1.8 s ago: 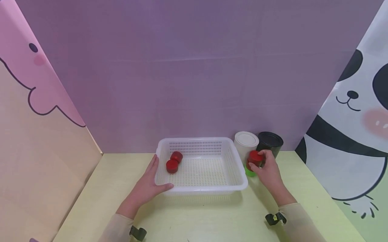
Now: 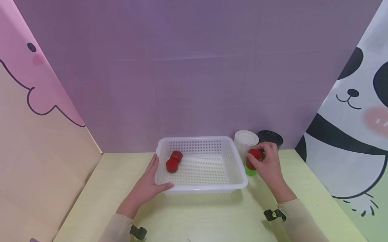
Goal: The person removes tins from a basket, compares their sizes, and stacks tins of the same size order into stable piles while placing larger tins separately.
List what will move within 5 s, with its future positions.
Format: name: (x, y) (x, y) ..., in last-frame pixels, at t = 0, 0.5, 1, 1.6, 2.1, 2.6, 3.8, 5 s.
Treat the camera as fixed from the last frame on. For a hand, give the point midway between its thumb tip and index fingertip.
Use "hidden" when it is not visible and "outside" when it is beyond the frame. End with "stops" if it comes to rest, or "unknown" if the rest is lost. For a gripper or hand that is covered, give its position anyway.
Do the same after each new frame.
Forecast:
right hand: (258, 151) (242, 148) (222, 147) (201, 149) (192, 151) (185, 152) (179, 163) (177, 166)

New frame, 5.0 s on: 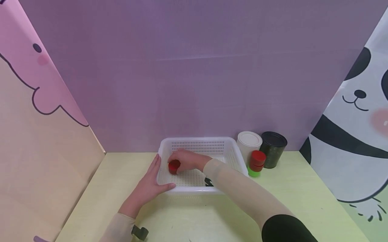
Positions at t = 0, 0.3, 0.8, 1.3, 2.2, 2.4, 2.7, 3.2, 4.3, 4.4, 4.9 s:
small red round tin: (174, 167) (174, 167) (173, 165) (176, 159) (192, 153) (196, 152) (203, 149) (218, 147) (247, 145) (249, 145) (256, 148)
right hand: (180, 167) (179, 168) (179, 166) (181, 160) (195, 153) (200, 152) (208, 149) (222, 146) (251, 142) (252, 142) (260, 143)

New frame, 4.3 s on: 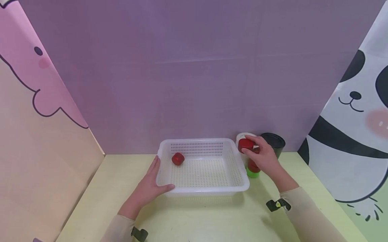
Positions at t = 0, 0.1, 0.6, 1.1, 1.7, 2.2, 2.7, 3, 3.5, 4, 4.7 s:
small red round tin: (246, 146) (247, 146) (255, 149) (258, 150) stops
right hand: (249, 143) (251, 143) (258, 144) (261, 147) (263, 148) (263, 148) (263, 148) (264, 147) (261, 145) (235, 148) (206, 150)

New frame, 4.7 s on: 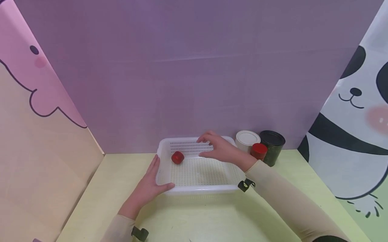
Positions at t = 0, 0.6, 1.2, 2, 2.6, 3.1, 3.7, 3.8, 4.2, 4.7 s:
right hand: (206, 149) (195, 149) (187, 148) (184, 159) (185, 159) (185, 161) (185, 162) (185, 162) (185, 158) (184, 156)

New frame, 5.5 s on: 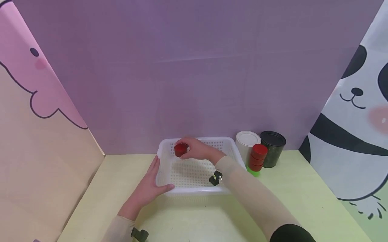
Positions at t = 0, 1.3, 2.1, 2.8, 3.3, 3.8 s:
small red round tin: (181, 150) (204, 143) (236, 141) (255, 138) (261, 140) (261, 143)
right hand: (186, 151) (211, 143) (240, 141) (259, 138) (266, 140) (266, 142)

